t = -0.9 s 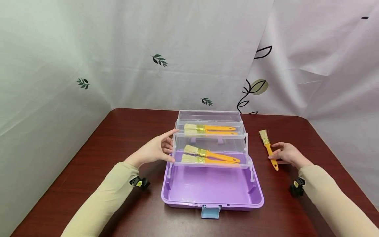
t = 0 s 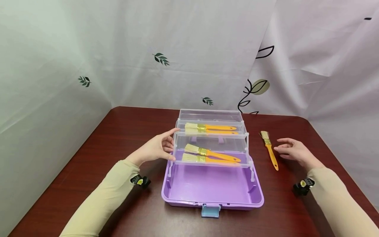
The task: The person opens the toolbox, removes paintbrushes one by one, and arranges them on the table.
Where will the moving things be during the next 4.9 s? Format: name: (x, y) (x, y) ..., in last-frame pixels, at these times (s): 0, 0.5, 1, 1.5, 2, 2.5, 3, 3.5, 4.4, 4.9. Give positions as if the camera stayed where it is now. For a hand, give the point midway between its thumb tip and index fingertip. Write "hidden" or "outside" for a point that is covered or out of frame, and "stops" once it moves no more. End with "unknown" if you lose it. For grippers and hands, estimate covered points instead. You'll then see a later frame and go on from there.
right hand: (275, 146) (265, 144) (254, 138) (238, 127) (224, 121) (216, 128) stops

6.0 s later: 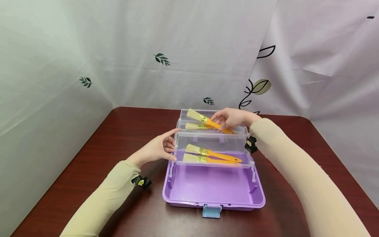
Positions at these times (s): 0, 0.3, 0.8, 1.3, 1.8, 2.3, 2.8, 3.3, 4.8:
yellow-handled paintbrush: (210, 122) (209, 117) (212, 110) (215, 111) (223, 119) (233, 126) (241, 129) (250, 134) (284, 144)
right hand: (213, 126) (212, 122) (212, 114) (214, 115) (220, 123) (230, 129) (240, 133) (249, 137) (284, 147)

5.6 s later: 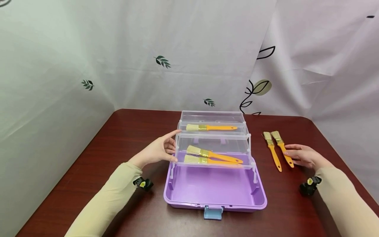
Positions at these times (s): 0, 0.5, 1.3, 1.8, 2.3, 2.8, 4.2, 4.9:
right hand: (282, 152) (285, 152) (286, 155) (288, 153) (286, 149) (277, 151) (246, 132) (223, 122)

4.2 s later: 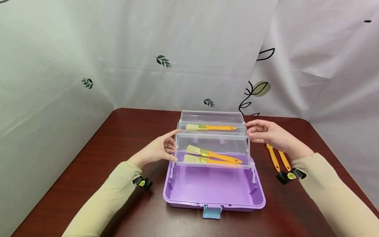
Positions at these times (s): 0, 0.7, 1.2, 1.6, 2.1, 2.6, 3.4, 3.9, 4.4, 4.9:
yellow-handled paintbrush: (211, 128) (211, 128) (211, 128) (211, 128) (211, 128) (211, 128) (211, 128) (211, 128) (212, 127) (211, 120)
right hand: (245, 132) (223, 122) (214, 124) (212, 126) (213, 128) (214, 129) (213, 130) (215, 131) (213, 131) (211, 124)

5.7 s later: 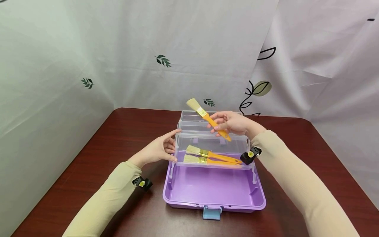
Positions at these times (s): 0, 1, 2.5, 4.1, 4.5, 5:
yellow-handled paintbrush: (210, 120) (220, 127) (255, 138) (294, 145) (294, 149) (295, 150)
right hand: (209, 125) (219, 133) (253, 143) (291, 147) (293, 152) unknown

